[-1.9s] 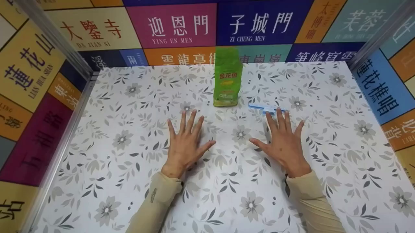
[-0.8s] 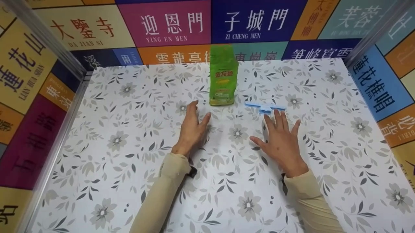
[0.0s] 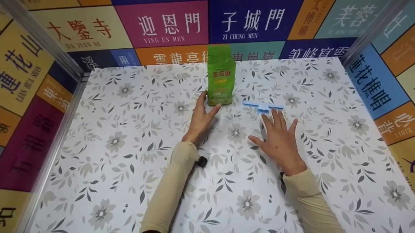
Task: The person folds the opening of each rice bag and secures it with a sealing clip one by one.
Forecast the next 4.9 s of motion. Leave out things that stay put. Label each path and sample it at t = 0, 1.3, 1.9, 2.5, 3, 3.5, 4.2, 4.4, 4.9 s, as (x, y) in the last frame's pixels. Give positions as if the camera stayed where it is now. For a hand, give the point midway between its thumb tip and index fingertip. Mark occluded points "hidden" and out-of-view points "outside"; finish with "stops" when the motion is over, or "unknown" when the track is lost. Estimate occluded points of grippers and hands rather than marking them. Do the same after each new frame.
green rice bag: (221, 77) (221, 77) (222, 81) (225, 87) (227, 93) (228, 96) (230, 100) (231, 101) (232, 105)
left hand: (217, 94) (218, 88) (219, 90) (221, 96) (223, 101) (224, 104) (226, 109) (226, 111) (228, 116)

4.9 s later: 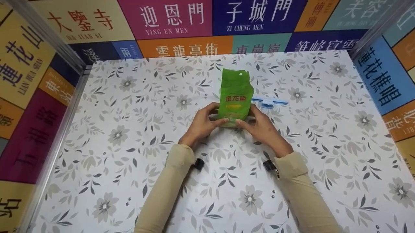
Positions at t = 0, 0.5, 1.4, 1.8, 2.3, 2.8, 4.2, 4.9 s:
left hand: (231, 110) (230, 115) (235, 111) (237, 98) (242, 90) (246, 90) stops
right hand: (242, 110) (242, 112) (242, 110) (247, 101) (249, 101) (250, 101) (250, 104) (252, 105)

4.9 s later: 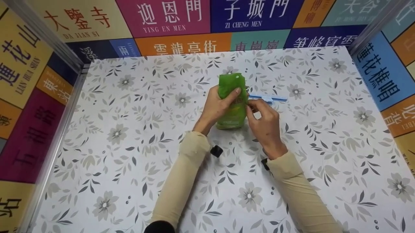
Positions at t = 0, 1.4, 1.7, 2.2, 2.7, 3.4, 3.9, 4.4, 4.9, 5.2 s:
left hand: (245, 85) (249, 77) (246, 80) (243, 83) (253, 80) (246, 83) (250, 87) (245, 88) stops

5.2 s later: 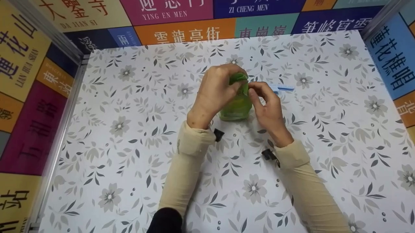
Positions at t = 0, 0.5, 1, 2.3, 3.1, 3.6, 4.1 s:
right hand: (251, 86) (248, 88) (248, 88) (250, 90) (252, 95) stops

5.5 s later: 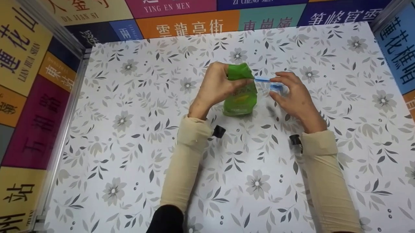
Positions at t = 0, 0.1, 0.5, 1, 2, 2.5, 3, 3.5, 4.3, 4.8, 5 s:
blue sealing clip: (276, 83) (276, 83) (276, 83) (280, 93) (277, 91) (277, 92) (276, 97) (273, 99) (268, 84) (264, 88) (265, 87)
left hand: (252, 77) (253, 78) (252, 78) (253, 78) (251, 78) (251, 77) (251, 77) (252, 77) (251, 67) stops
right hand: (272, 84) (275, 83) (276, 90) (280, 94) (284, 85) (279, 86) (280, 90) (278, 91) (279, 81) stops

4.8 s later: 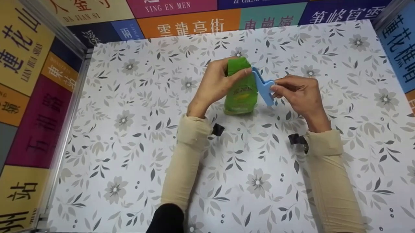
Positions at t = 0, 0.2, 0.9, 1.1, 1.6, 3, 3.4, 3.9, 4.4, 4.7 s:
blue sealing clip: (264, 87) (265, 85) (260, 89) (260, 89) (257, 89) (253, 86) stops
right hand: (277, 82) (280, 82) (276, 85) (274, 85) (271, 83) (265, 81) (267, 80) stops

